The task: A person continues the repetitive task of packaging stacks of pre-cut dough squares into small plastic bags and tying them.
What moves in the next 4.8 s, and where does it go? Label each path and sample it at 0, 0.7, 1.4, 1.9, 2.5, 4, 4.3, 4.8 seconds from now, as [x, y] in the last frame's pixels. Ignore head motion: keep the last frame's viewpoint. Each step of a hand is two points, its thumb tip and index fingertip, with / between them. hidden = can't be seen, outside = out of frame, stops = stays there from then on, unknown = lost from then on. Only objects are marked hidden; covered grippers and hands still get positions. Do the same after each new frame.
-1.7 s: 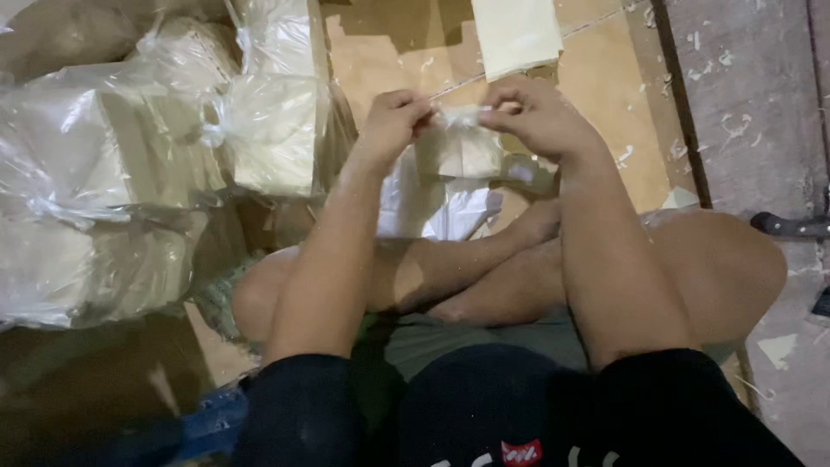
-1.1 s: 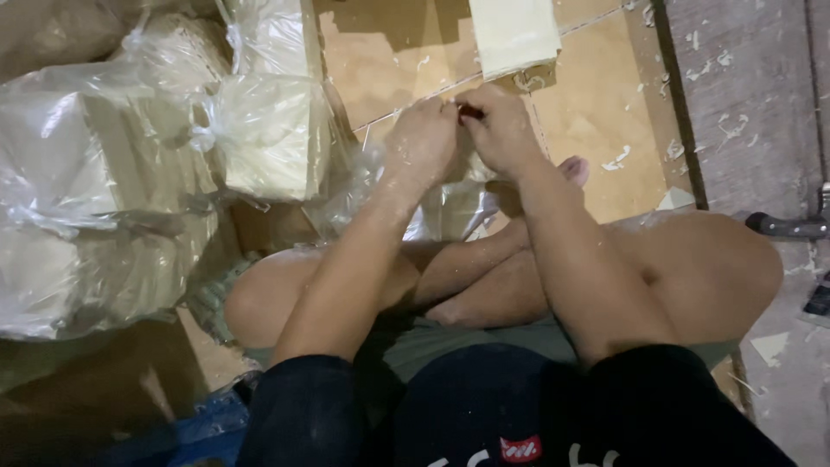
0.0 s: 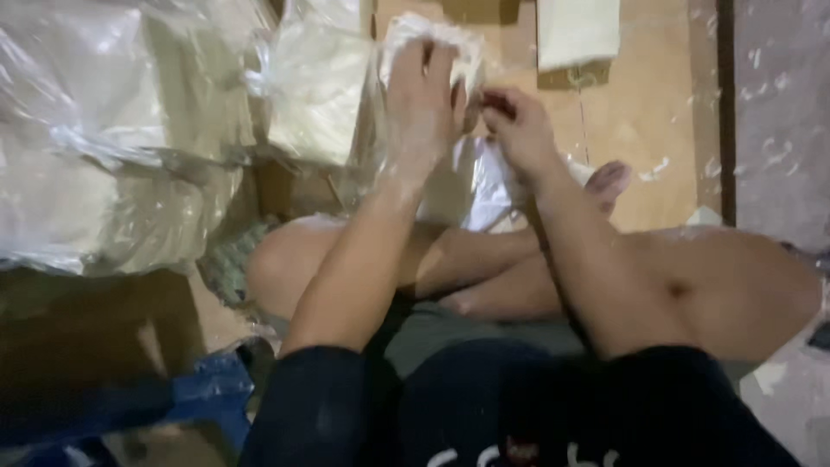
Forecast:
clear plastic bag: hidden [458, 179] [472, 380] [526, 382] [467, 172] [580, 257] [598, 276] [559, 256]
left hand: [455, 81]/[455, 51] [417, 155]/[420, 160] [491, 336]/[480, 341] [435, 311]/[403, 337] [492, 384]/[516, 366] [524, 279]/[526, 281] [590, 304]/[586, 296] [514, 239]/[517, 239]
right hand: [486, 114]/[481, 92] [484, 186]/[490, 164] [481, 329]/[473, 289] [723, 427]/[613, 350] [524, 287]/[534, 232] [543, 255]/[574, 257] [558, 241]/[582, 244] [603, 246]/[637, 248]

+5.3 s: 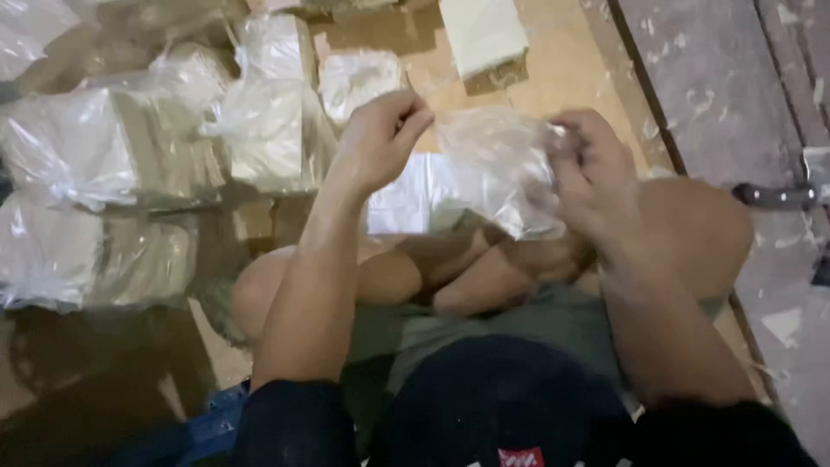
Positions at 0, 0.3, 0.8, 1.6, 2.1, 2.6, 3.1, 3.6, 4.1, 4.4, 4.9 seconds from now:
stack of dough squares: [484, 36] [492, 14] [524, 7] [426, 208] [493, 175] [470, 117] [457, 156] [448, 187] [444, 186] [439, 177] [430, 162]
clear plastic bag: [499, 166] [506, 164] [517, 138] [531, 213] [505, 212] [460, 144] [457, 152] [448, 183] [444, 176] [442, 171] [434, 156]
left hand: [426, 110]/[411, 135] [491, 17]/[450, 23] [533, 19]/outside [447, 246]/[374, 186] [479, 211]/[488, 166] [467, 104]/[428, 76] [402, 116]/[409, 110] [433, 139]/[455, 120] [436, 169]/[435, 160] [434, 150]/[437, 166] [422, 138]/[422, 152]
right hand: [554, 135]/[550, 124] [522, 178]/[530, 163] [532, 138]/[542, 164] [545, 146]/[545, 183] [536, 185]/[532, 230] [466, 213]/[464, 249] [499, 154]/[494, 184] [459, 190]/[475, 203] [442, 161]/[431, 133] [450, 157]/[453, 143] [472, 110]/[469, 103]

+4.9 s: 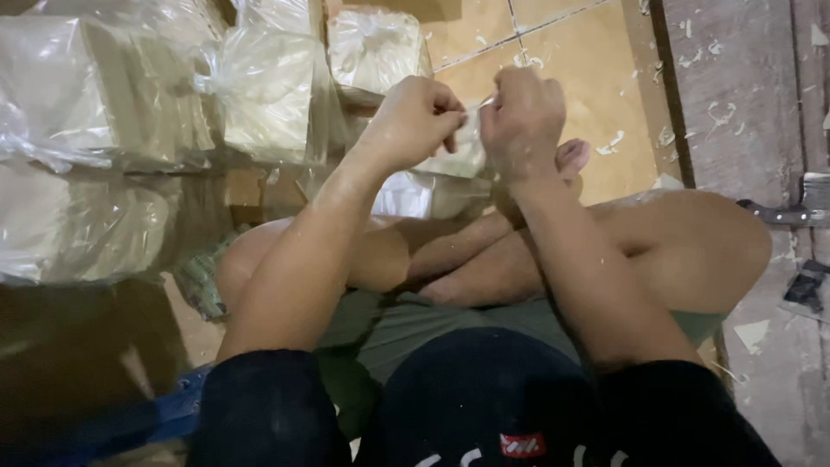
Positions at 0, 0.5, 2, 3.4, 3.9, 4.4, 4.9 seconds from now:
stack of dough squares: [459, 147] [444, 142] [466, 151] [400, 58] [388, 57] [374, 33] [374, 33]
clear plastic bag: [463, 140] [446, 137] [463, 144] [400, 58] [388, 57] [374, 33] [374, 33]
clear plastic bag: hidden hidden hidden hidden hidden [411, 140] [429, 129]
pile of flat plastic bags: [421, 195] [421, 195] [421, 195] [421, 195] [421, 182] [434, 176] [420, 177]
left hand: [454, 119]/[453, 136] [441, 143]/[455, 96] [444, 115]/[446, 113] [404, 54]/[369, 24] [359, 109]/[372, 36] [396, 159]/[389, 128] [396, 136]/[406, 125]
right hand: [510, 94]/[507, 85] [465, 96]/[458, 93] [458, 112]/[445, 84] [467, 89]/[456, 88] [449, 159]/[446, 155] [442, 142]/[447, 144] [425, 139]/[425, 111]

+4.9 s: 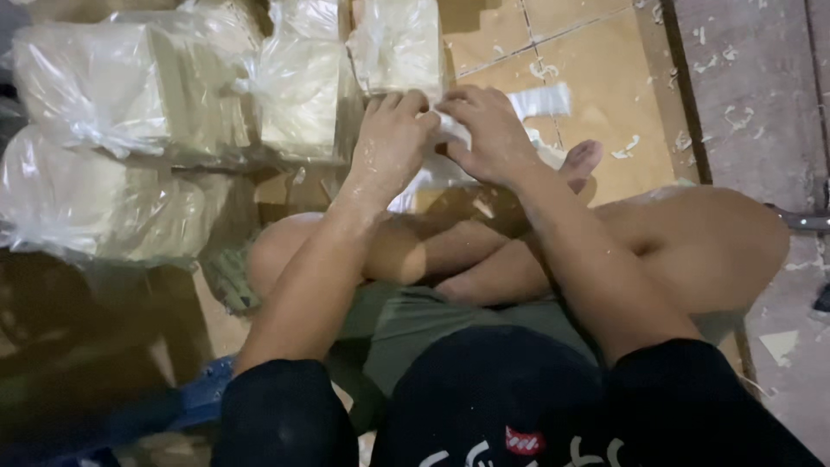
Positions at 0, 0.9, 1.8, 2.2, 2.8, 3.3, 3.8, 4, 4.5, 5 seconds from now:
clear plastic bag: [447, 132] [458, 182] [521, 200] [554, 246] [539, 207] [402, 158] [416, 134] [494, 158] [570, 235] [500, 166]
pile of flat plastic bags: [438, 175] [459, 218] stops
left hand: [417, 139]/[426, 128] [318, 184]/[332, 192] [341, 188]/[357, 188] [384, 208]/[396, 197] [395, 172]/[405, 171] [278, 152]/[285, 146] [282, 143]/[279, 133] [387, 171]/[365, 146] [567, 231]/[552, 209] [481, 196]/[483, 185]
right hand: [444, 141]/[443, 115] [573, 140]/[545, 110] [637, 200]/[583, 148] [750, 234]/[644, 176] [667, 237]/[681, 188] [496, 200]/[548, 98] [511, 153]/[590, 99] [554, 134]/[584, 130] [538, 192]/[550, 212] [530, 157]/[555, 189]

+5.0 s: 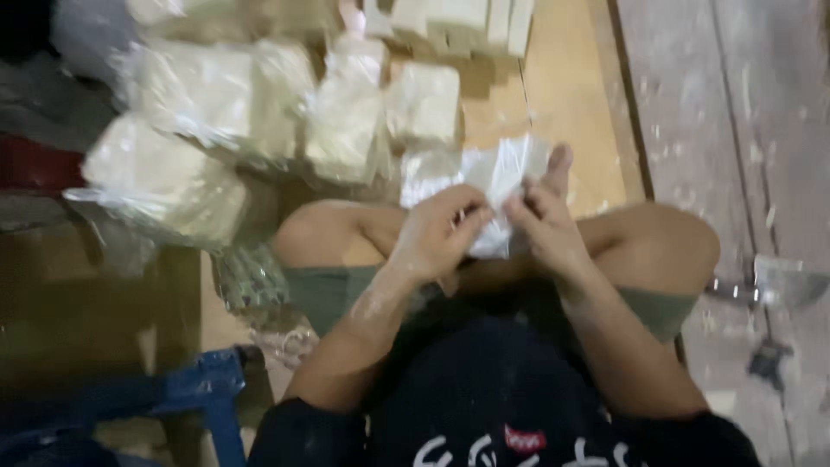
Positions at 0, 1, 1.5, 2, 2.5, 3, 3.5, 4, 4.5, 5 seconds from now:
clear plastic bag: [503, 195] [502, 197] [502, 187] [566, 169] [539, 181] [522, 202] [523, 185] [519, 150] [505, 148] [517, 152]
clear plastic bag: hidden hidden [478, 114] [401, 144] [408, 149] stops
stack of dough squares: [456, 19] [456, 19] [456, 19] [456, 19] [456, 19] [456, 19] [456, 19] outside outside [413, 74]
left hand: [487, 212]/[489, 205] [469, 197]/[463, 206] [454, 151]/[462, 167] [397, 125]/[380, 100] [539, 221]/[525, 206] [504, 187]/[503, 196] [498, 154]/[502, 149] outside outside [406, 96]/[392, 32]
right hand: [526, 193]/[543, 221] [512, 205]/[526, 218] [535, 188]/[534, 178] [607, 145]/[590, 173] [526, 175]/[519, 184] [530, 185]/[542, 191] [561, 159]/[555, 137] [544, 158]/[558, 154] [547, 153]/[545, 134] [548, 141]/[551, 157]

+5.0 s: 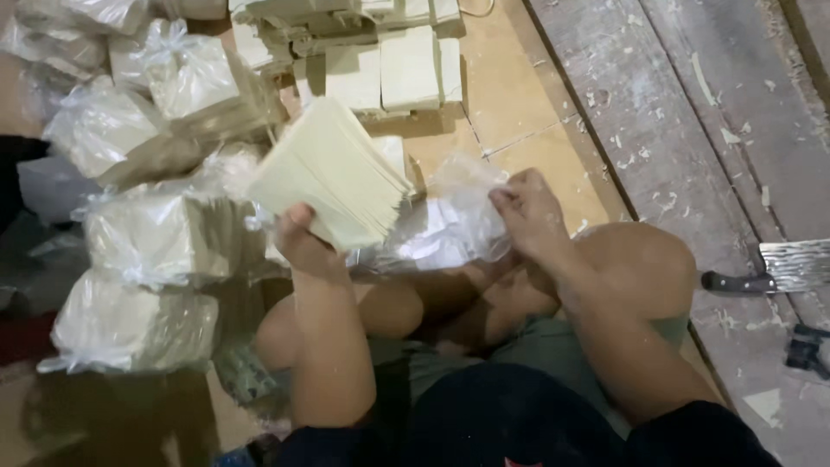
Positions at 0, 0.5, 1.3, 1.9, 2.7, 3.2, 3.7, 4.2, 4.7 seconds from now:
clear plastic bag: [467, 205] [537, 275] [449, 190] [462, 199] [462, 220] [468, 205] [458, 192] [465, 170] [476, 190]
stack of dough squares: [331, 175] [501, 248] [449, 166] [462, 200] [462, 223] [467, 209] [457, 196] [465, 178] [476, 194]
left hand: [323, 207]/[295, 149] [496, 285]/[481, 226] [440, 147]/[419, 152] [418, 170]/[425, 173] [463, 193]/[464, 183] [469, 182]/[470, 188] [466, 165]/[465, 169] [459, 170]/[455, 139] [461, 168]/[450, 175]
right hand: [493, 190]/[504, 199] [546, 187]/[548, 228] [461, 271]/[465, 293] [492, 200]/[491, 215] [461, 196]/[448, 163] [480, 176]/[481, 166] [488, 152]/[486, 158] [478, 162]/[472, 142] [498, 159]/[492, 154]

